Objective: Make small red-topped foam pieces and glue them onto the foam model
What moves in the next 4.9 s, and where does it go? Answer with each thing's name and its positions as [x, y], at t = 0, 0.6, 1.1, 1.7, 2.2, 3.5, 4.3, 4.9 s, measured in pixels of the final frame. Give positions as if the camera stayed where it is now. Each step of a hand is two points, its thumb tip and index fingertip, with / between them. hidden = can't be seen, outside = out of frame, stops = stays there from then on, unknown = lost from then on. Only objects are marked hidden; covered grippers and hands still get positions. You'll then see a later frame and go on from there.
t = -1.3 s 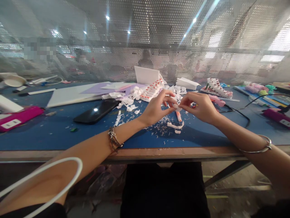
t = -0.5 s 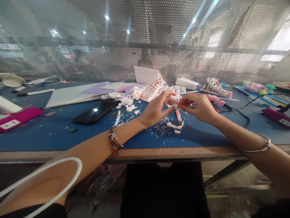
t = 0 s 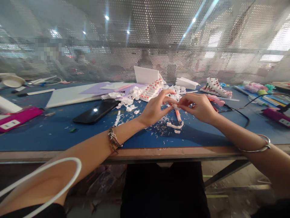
left hand: [175, 108]/[175, 95] [176, 107]/[173, 95] [175, 106]/[172, 96] [178, 109]/[176, 102] [177, 108]/[176, 103] [177, 109]/[180, 104] stops
right hand: [178, 107]/[180, 107] [184, 101]/[182, 102] [178, 108]/[180, 104] [180, 110]/[182, 109] [177, 111]/[181, 110] [177, 112]/[183, 114] stops

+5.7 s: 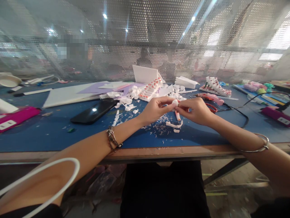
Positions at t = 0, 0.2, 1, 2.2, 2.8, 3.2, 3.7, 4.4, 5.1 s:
small white foam piece: [175, 104] [175, 104] [175, 104] [175, 103] [172, 99] [171, 96] [166, 87] [162, 80] [164, 84]
scissors with yellow and red handles: [211, 107] [211, 107] [211, 107] [211, 107] [211, 107] [200, 105] [192, 91] [183, 99] [179, 101]
left hand: [176, 106]/[180, 103] [175, 104]/[180, 101] [174, 105]/[179, 103] [174, 105]/[175, 100] [170, 100]/[170, 96] [168, 96]/[167, 93] [163, 89]/[162, 85] [158, 84]/[159, 82] [160, 85]/[158, 83]
right hand: [176, 109]/[183, 114] [177, 108]/[184, 114] [177, 108]/[184, 114] [180, 104]/[180, 106] [202, 98]/[206, 99] [199, 104]/[206, 104] [189, 94]/[194, 95] [177, 110]/[187, 102] [175, 112]/[184, 105]

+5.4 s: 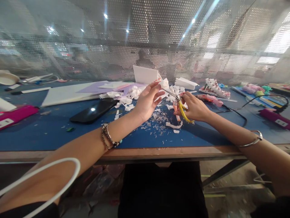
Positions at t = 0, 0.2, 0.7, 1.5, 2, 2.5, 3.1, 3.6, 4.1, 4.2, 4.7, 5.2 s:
small white foam piece: [164, 84] [165, 85] [166, 85] [167, 87] [166, 87] [165, 86] [164, 89] [164, 90] [164, 94] stops
left hand: [161, 86]/[159, 84] [162, 87]/[160, 85] [163, 88]/[160, 85] [164, 91]/[162, 90] [164, 91]/[163, 90] [165, 91]/[162, 88] [165, 92]/[159, 85] [161, 89]/[163, 93] [161, 93]/[162, 95] [161, 94]/[162, 96] [164, 93]/[166, 95] [164, 93]/[166, 96]
right hand: [175, 112]/[183, 105] [174, 111]/[182, 105] [173, 112]/[179, 104] [173, 112]/[176, 111] [174, 109]/[179, 115] [173, 109]/[179, 115] [173, 110]/[184, 115] [173, 109]/[182, 117] [173, 110]/[182, 117] [174, 110]/[183, 117] [175, 109]/[184, 115] [175, 112]/[181, 116]

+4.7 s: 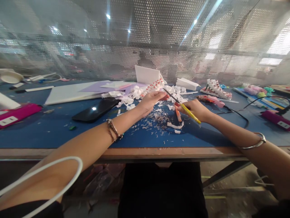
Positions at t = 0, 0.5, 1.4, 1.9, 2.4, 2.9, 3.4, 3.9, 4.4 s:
small white foam piece: [167, 95] [167, 94] [169, 97] [169, 99] [165, 115] [170, 117] [172, 116] [171, 117] [169, 118]
scissors with yellow and red handles: [182, 105] [181, 106] [182, 106] [188, 100] [195, 113] stops
orange marker pen: [178, 114] [178, 114] [178, 114] [178, 114] [178, 114] [178, 114] [178, 114] [181, 116] [185, 114]
left hand: [166, 93]/[168, 96] [166, 93]/[167, 96] [168, 97]/[169, 99] [170, 100]/[170, 103] [165, 118]/[163, 118] [173, 118]/[168, 115] [173, 117]/[173, 116] [174, 118]/[173, 118] [170, 120]/[170, 118]
right hand: [177, 109]/[185, 116] [176, 112]/[182, 117] [175, 109]/[185, 117] [183, 103]/[190, 110] unknown

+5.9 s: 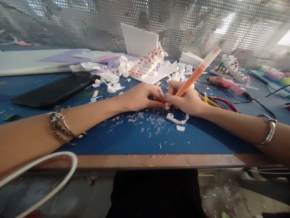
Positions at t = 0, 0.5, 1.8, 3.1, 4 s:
right hand: [166, 96]/[176, 97] [167, 94]/[176, 96] [167, 94]/[175, 96] [165, 97]/[174, 99] [169, 90]/[179, 95]

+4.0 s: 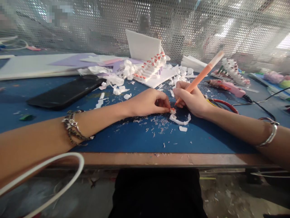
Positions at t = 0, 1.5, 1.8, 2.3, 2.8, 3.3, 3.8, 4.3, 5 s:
orange marker pen: [200, 78] [201, 80] [206, 78] [199, 77] [201, 77] [199, 79] [200, 80] [199, 80] [203, 79]
left hand: [171, 111]/[168, 111] [171, 111]/[167, 111] [169, 111]/[168, 111] [169, 111]/[169, 111] stops
right hand: [171, 92]/[181, 97] [169, 101]/[178, 104] [168, 102]/[178, 104] [171, 97]/[180, 101] [171, 99]/[182, 101] [171, 100]/[180, 103] [170, 100]/[180, 103] [169, 100]/[180, 104] [171, 97]/[181, 101]

